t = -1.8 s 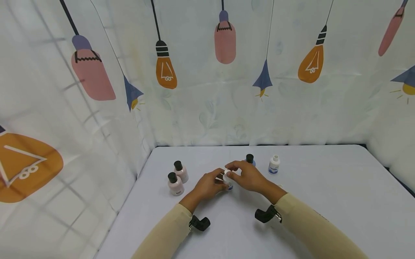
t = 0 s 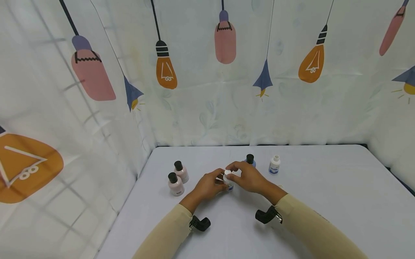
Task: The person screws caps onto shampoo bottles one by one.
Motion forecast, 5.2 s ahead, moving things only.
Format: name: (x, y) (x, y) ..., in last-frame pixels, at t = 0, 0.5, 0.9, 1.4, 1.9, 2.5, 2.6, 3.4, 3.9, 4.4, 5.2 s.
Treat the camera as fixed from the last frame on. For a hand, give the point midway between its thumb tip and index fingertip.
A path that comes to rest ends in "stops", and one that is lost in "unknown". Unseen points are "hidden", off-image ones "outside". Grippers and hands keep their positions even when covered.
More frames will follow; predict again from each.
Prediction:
small white bottle with blue label: (229, 184) (229, 184) (229, 183) (229, 182) (228, 174) (227, 169) stops
white bottle cap: (228, 173) (228, 173) (228, 173) (228, 172) (227, 166) (226, 161) stops
left hand: (223, 183) (222, 182) (222, 182) (222, 182) (222, 175) (221, 169) (221, 169) (220, 167) (218, 168) (215, 174) (241, 184)
right hand: (220, 175) (220, 176) (220, 175) (222, 173) (236, 174) (247, 175) (248, 175) (258, 176) (265, 179) (272, 184) (276, 190)

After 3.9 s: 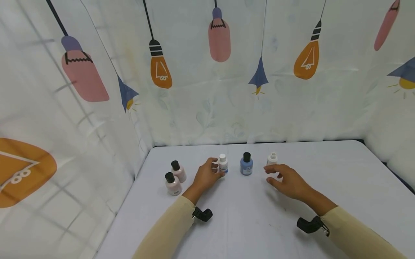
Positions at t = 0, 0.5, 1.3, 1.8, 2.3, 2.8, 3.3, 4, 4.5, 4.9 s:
small white bottle with blue label: (272, 160) (272, 160) (272, 160) (272, 160) (272, 160) (272, 160) (272, 162) (273, 162) (273, 168) (273, 177)
white bottle cap: hidden hidden (277, 184) (279, 183) (284, 177) (287, 174) (287, 174) stops
left hand: (215, 167) (212, 173) (238, 183) (256, 181) (264, 176) (264, 168) (265, 163) (268, 162) (269, 168) (269, 177)
right hand: (262, 177) (269, 182) (273, 187) (274, 187) (279, 180) (281, 177) stops

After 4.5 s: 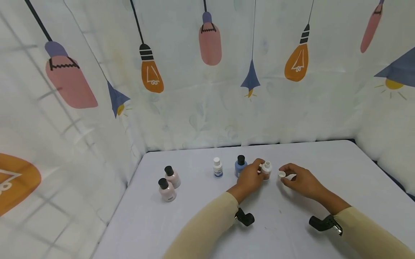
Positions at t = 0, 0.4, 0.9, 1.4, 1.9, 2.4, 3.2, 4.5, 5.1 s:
small white bottle with blue label: (267, 170) (267, 180) (267, 187) stops
white bottle cap: (281, 174) (284, 174) (283, 178) (278, 180) (275, 180) (275, 177) (268, 178) stops
left hand: (263, 170) (264, 179) (263, 188) stops
right hand: (277, 176) (278, 178) (278, 181) (273, 184) (270, 183) (269, 181) (263, 181) stops

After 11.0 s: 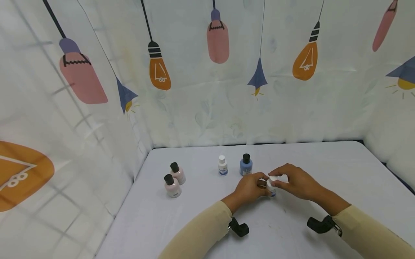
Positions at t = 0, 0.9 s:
small white bottle with blue label: (272, 189) (272, 172)
white bottle cap: (273, 178) (273, 165)
left hand: (266, 190) (268, 174)
right hand: (266, 182) (275, 168)

